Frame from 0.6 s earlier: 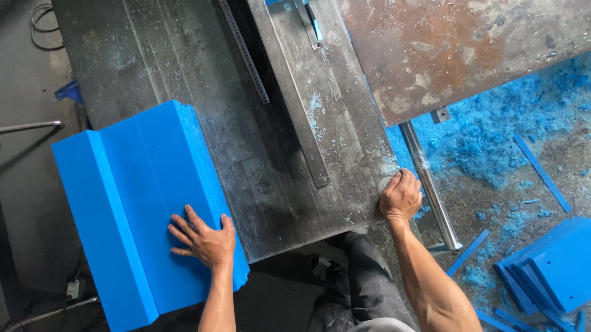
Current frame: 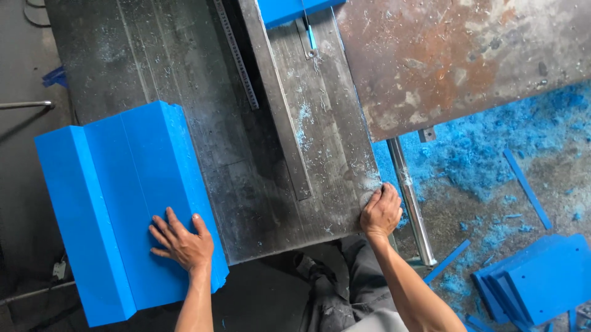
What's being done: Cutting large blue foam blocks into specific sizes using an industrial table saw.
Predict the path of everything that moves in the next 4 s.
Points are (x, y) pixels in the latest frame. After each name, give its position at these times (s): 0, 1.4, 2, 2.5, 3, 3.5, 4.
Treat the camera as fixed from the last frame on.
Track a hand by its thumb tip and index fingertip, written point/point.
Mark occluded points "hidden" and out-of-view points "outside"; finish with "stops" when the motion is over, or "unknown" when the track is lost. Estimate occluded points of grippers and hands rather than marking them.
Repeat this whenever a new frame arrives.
cut blue foam strip: (280, 11) (280, 11) (299, 44) (295, 44) (299, 63) (306, 117) (339, 232)
left hand: (197, 215)/(168, 209) (192, 218)/(168, 212) (194, 223)/(170, 217) (194, 222)/(169, 217) (195, 223)/(171, 218) (192, 225)/(169, 218) (199, 224)/(180, 216)
right hand: (378, 189)/(385, 183) (381, 184)/(378, 177) (298, 61)/(286, 47) (309, 92)/(293, 74) (316, 119)/(301, 102) (330, 188)/(316, 168) (335, 242)/(360, 208)

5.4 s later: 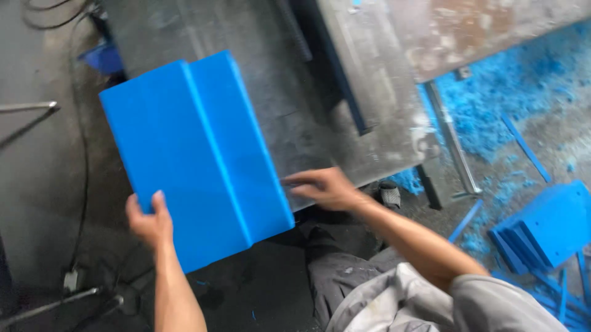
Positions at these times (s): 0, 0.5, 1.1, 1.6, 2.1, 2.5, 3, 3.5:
rusty metal sliding saw table: (480, 28) outside (451, 14) (413, 36) hidden hidden hidden hidden
right hand: (296, 192)/(286, 180) (518, 28)/(493, 28) (495, 57)/(482, 54) (474, 49)/(458, 49) (388, 76)/(373, 77) (352, 109)/(338, 109) (236, 172)/(239, 198) (162, 186)/(169, 194)

